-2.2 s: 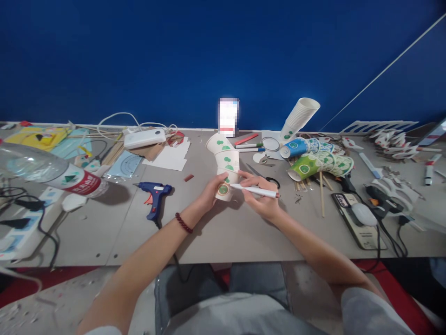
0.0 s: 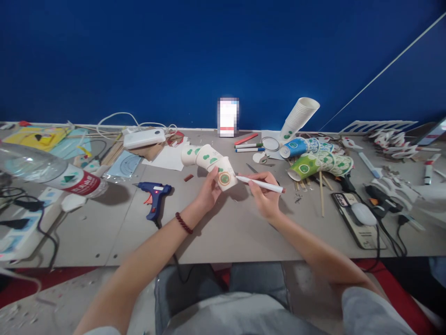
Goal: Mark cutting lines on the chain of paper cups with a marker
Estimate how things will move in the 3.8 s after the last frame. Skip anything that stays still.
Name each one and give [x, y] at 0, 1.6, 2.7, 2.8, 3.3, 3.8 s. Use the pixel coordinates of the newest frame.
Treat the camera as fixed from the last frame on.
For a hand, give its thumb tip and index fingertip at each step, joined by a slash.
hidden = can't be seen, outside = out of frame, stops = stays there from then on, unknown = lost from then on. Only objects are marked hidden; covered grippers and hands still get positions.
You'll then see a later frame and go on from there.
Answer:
chain of white paper cups with green leaf print: [210, 160] [209, 160] [217, 165] [222, 166] [218, 160] [220, 164]
white marker with red tip: [260, 183] [259, 184] [253, 183] [253, 187] [251, 200] [260, 188]
left hand: [217, 166]/[222, 166] [219, 168]/[223, 164] [216, 169]/[223, 165] [211, 169]/[227, 163] [216, 174]/[227, 163] [211, 176]/[229, 166]
right hand: [249, 181]/[249, 180] [247, 182]/[248, 183] [234, 191]/[244, 175] [236, 193]/[241, 182] [236, 202]/[238, 197] [243, 193]/[253, 184]

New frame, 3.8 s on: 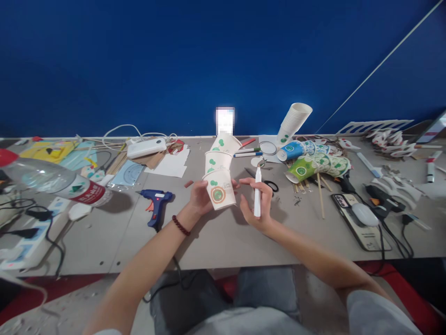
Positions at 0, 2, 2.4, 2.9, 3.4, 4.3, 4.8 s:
chain of white paper cups with green leaf print: [219, 169] [227, 171] [227, 172] [229, 174] [230, 177] [227, 186] [226, 189]
white marker with red tip: [258, 192] [298, 160] [258, 185] [256, 192] [250, 195] [275, 186] [264, 201]
left hand: [210, 181]/[228, 171] [226, 184]/[232, 171] [224, 181]/[234, 180] [221, 174]/[234, 179] [222, 175]/[233, 179] [213, 183]/[235, 190] [210, 185]/[230, 197]
right hand: [242, 197]/[250, 187] [286, 153]/[295, 150] [253, 181]/[250, 174] [245, 190]/[247, 187] [239, 193]/[239, 190] [250, 191]/[265, 176] [246, 196]/[249, 192]

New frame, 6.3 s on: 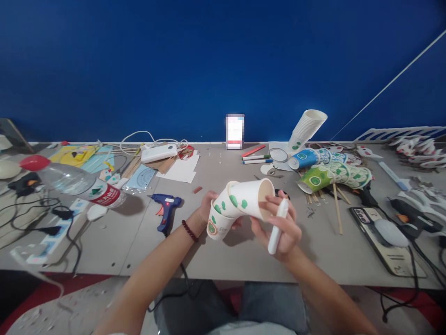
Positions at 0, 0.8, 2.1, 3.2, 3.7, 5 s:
chain of white paper cups with green leaf print: [236, 202] [239, 186] stops
white marker with red tip: [278, 226] [264, 210] [264, 209] [263, 210] [264, 207] [269, 207]
left hand: [220, 197]/[239, 210] [231, 184]/[242, 190] [235, 188]/[241, 191] stops
right hand: [255, 216]/[263, 223] [252, 205]/[251, 199] [250, 203]/[248, 200] [250, 204]/[248, 204] [252, 203]/[250, 204] [254, 202]/[255, 202]

